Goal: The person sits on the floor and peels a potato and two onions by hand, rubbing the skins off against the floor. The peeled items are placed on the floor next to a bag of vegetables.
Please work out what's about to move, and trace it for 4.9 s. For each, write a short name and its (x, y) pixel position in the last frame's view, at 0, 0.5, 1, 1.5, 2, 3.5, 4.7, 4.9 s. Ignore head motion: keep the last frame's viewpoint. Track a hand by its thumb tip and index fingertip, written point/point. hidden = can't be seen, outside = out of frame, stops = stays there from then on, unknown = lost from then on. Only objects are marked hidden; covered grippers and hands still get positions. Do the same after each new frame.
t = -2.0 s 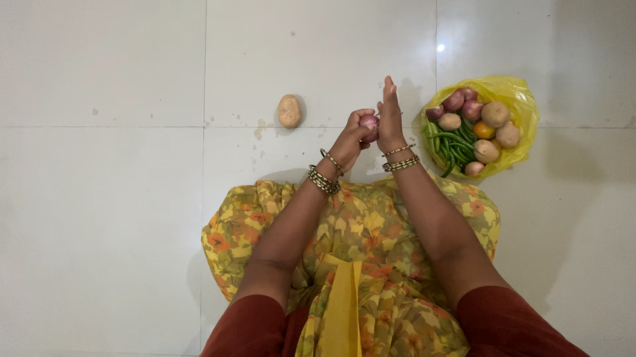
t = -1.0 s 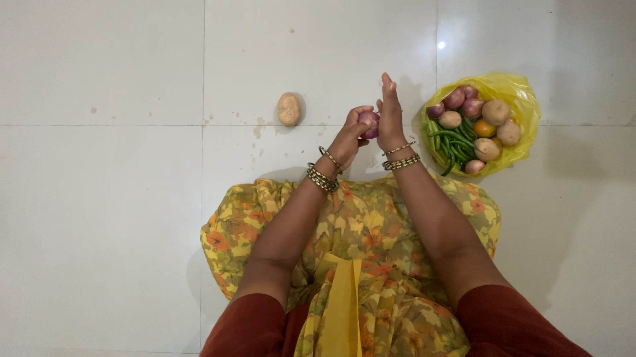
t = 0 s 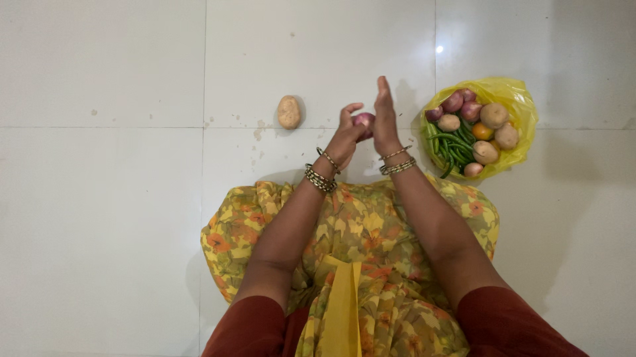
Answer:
round red onion: (364, 125) (340, 116) (355, 120) (343, 114) (360, 120) (346, 114) (363, 125) (335, 110)
left hand: (367, 122)/(361, 109) (337, 102)/(343, 102) (355, 111)/(357, 109) (344, 102)/(350, 101) (360, 113)/(359, 111) (341, 105)/(347, 103) (363, 115)/(365, 111) (335, 103)/(337, 101)
right hand: (383, 93)/(382, 77) (341, 117)/(349, 90) (363, 100)/(369, 81) (345, 111)/(351, 86) (371, 94)/(370, 79) (350, 108)/(352, 85) (375, 91)/(366, 86) (338, 122)/(339, 98)

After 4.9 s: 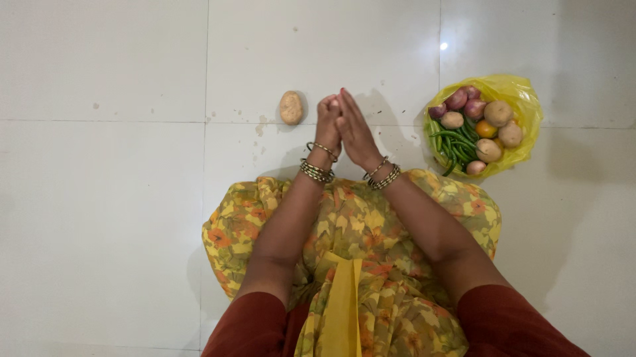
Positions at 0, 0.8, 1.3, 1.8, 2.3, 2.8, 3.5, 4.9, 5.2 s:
round red onion: (337, 107) (355, 112) (350, 114) (322, 100) (370, 122) (329, 104) (334, 107) (359, 118) (356, 115)
left hand: (337, 100)/(339, 98) (345, 103)/(354, 99) (342, 104)/(349, 102) (312, 85)/(320, 83) (367, 121)/(371, 111) (322, 95)/(327, 95) (328, 93)/(339, 102) (350, 103)/(365, 105) (355, 107)/(355, 100)
right hand: (340, 119)/(341, 94) (372, 93)/(354, 86) (356, 101)/(351, 89) (323, 133)/(324, 100) (389, 84)/(396, 64) (329, 123)/(337, 91) (334, 120)/(341, 88) (369, 91)/(374, 69) (364, 93)/(372, 71)

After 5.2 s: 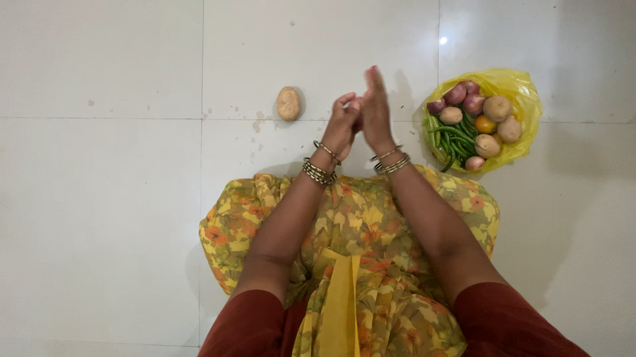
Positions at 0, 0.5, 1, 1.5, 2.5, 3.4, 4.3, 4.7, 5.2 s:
round red onion: (357, 112) (347, 106) (349, 109) (355, 118) (335, 36) (348, 44) stops
small purple onion: (435, 106) (435, 106) (435, 106) hidden hidden hidden (358, 99) (353, 97) (357, 101)
left hand: (356, 104)/(356, 97) (340, 92)/(354, 93) (343, 93)/(348, 94) (352, 94)/(360, 106) (321, 82)/(328, 83) (317, 84)/(326, 81) (342, 93)/(346, 85) (339, 99)/(346, 89) (361, 117)/(354, 86)
right hand: (365, 90)/(372, 67) (348, 102)/(353, 73) (352, 98)/(361, 73) (363, 91)/(355, 82) (341, 53)/(343, 31) (426, 100)/(432, 91) (359, 104)/(359, 87) (359, 95)/(357, 81) (371, 91)/(353, 94)

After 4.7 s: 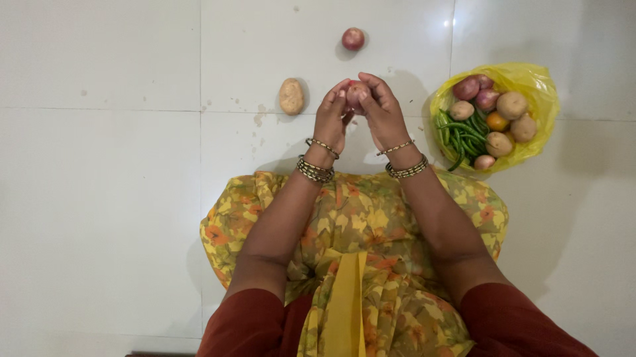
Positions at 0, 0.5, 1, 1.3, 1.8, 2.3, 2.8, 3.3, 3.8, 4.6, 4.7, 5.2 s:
small purple onion: (357, 95) (361, 99) (360, 99) (331, 89) (346, 97) (334, 96) (359, 106) (351, 103) (340, 97) (361, 106) (345, 97) (363, 107)
piece of purple onion peel: hidden hidden hidden (399, 89) (447, 65) (474, 118) stops
left hand: (342, 95)/(349, 84) (364, 114)/(358, 81) (370, 107)/(357, 84) (343, 96)/(324, 78) (343, 95)/(334, 83) (329, 89)/(333, 82) (360, 102)/(356, 91) (356, 104)/(357, 84) (341, 92)/(338, 82) (359, 97)/(363, 86) (343, 89)/(349, 83) (361, 98)/(373, 94)
right hand: (363, 92)/(360, 76) (375, 87)/(357, 90) (375, 89)/(352, 96) (397, 88)/(398, 83) (440, 57)/(443, 46) (326, 127)/(338, 89) (360, 79)/(379, 57) (353, 92)/(368, 60) (344, 102)/(354, 73) (363, 87)/(372, 57) (344, 97)/(356, 67) (366, 84)/(378, 55)

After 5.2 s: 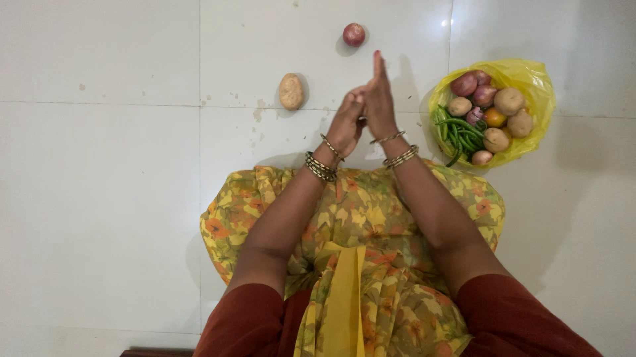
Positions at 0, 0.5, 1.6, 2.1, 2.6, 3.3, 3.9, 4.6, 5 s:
small purple onion: (364, 104) (334, 94) (339, 93) (360, 101) (346, 95) (332, 92) (369, 103) (365, 104) (346, 94)
left hand: (361, 95)/(373, 91) (324, 84)/(333, 78) (334, 82)/(343, 74) (361, 94)/(363, 85) (342, 85)/(352, 81) (327, 81)/(328, 71) (372, 102)/(374, 90) (360, 96)/(371, 94) (344, 83)/(348, 82)
right hand: (367, 80)/(379, 52) (332, 117)/(337, 81) (339, 105)/(347, 68) (367, 78)/(371, 58) (346, 102)/(352, 65) (334, 116)/(339, 80) (388, 71)/(391, 46) (363, 80)/(378, 48) (348, 95)/(352, 66)

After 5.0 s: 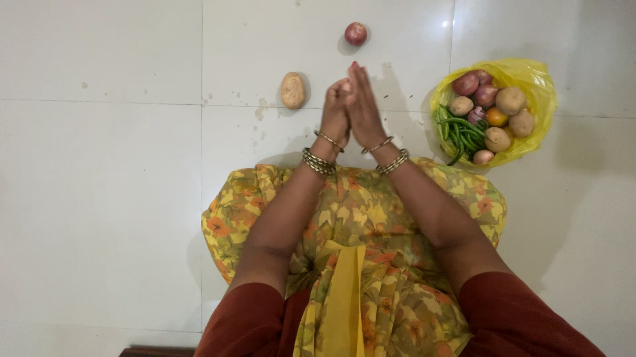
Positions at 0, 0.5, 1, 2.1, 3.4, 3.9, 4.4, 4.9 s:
small purple onion: (347, 93) (361, 103) (337, 92) (337, 91) (369, 103) (333, 92) (375, 103) (336, 91)
left hand: (345, 83)/(349, 81) (356, 90)/(368, 89) (329, 79)/(336, 76) (329, 79)/(335, 74) (371, 98)/(378, 92) (324, 81)/(328, 77) (378, 107)/(381, 91) (326, 80)/(331, 72)
right hand: (349, 94)/(352, 65) (365, 81)/(377, 51) (339, 104)/(345, 70) (337, 109)/(343, 73) (388, 72)/(384, 53) (333, 113)/(338, 78) (399, 69)/(386, 53) (336, 111)/(341, 74)

